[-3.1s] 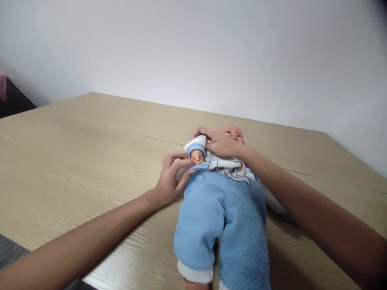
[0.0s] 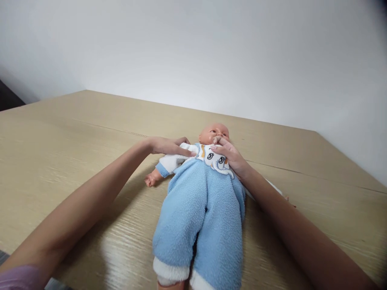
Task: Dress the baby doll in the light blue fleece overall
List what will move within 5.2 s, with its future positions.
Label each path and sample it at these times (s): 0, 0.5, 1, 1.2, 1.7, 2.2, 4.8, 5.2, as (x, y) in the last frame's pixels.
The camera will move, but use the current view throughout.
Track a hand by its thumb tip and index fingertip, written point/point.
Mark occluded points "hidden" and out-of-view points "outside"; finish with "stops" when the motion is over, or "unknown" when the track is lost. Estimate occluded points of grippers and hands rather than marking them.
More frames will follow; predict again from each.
left hand: (192, 158)/(191, 151) (188, 159)/(188, 150) (177, 161)/(185, 147) (186, 152)/(190, 138) (241, 162)/(241, 159) (256, 165)/(256, 165) (229, 152)/(234, 149) (236, 154)/(234, 153)
right hand: (209, 147)/(216, 144) (208, 147)/(214, 143) (224, 159)/(229, 158) (246, 182)/(252, 171) (279, 208)/(283, 192) (267, 156)/(267, 152) (250, 158)/(243, 159) (261, 180)/(262, 175)

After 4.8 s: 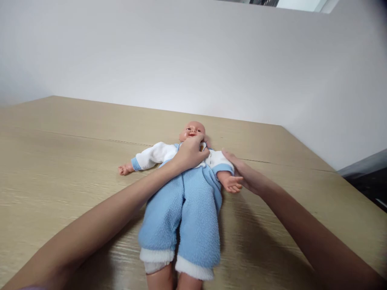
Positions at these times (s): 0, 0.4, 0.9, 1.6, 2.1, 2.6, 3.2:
left hand: (205, 151)/(209, 147) (211, 151)/(210, 150) (212, 149)/(208, 151) (224, 169)/(215, 167) (222, 163)/(215, 163) (226, 175)/(226, 157) (225, 158)/(221, 153)
right hand: (221, 153)/(217, 156) (234, 172)/(236, 168) (248, 168)/(253, 163) (220, 167)/(221, 172) (233, 175)/(237, 164) (241, 176)/(249, 166) (227, 183)/(232, 171)

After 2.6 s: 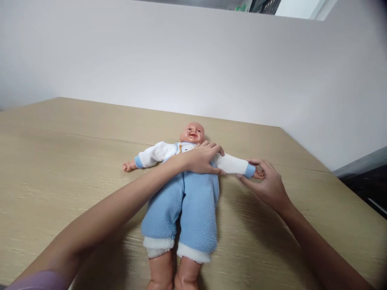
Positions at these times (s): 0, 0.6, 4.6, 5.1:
left hand: (223, 173)/(223, 156) (222, 157)/(219, 153) unknown
right hand: (237, 174)/(245, 164) (224, 180)/(230, 169) (210, 183)/(209, 181) (213, 181)/(213, 180)

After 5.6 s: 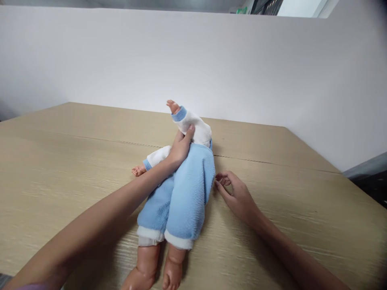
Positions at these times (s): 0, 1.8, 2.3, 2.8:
baby doll in white shirt: (188, 162) (198, 172) stops
light blue fleece overall: (182, 188) (196, 196) (193, 193) (193, 193)
left hand: (195, 123)/(196, 125) (172, 162)/(173, 159) (164, 155)/(158, 150) (176, 150)/(176, 157)
right hand: (216, 181)/(216, 180) (232, 181)/(242, 166) (242, 166)/(236, 168) (224, 167)/(233, 186)

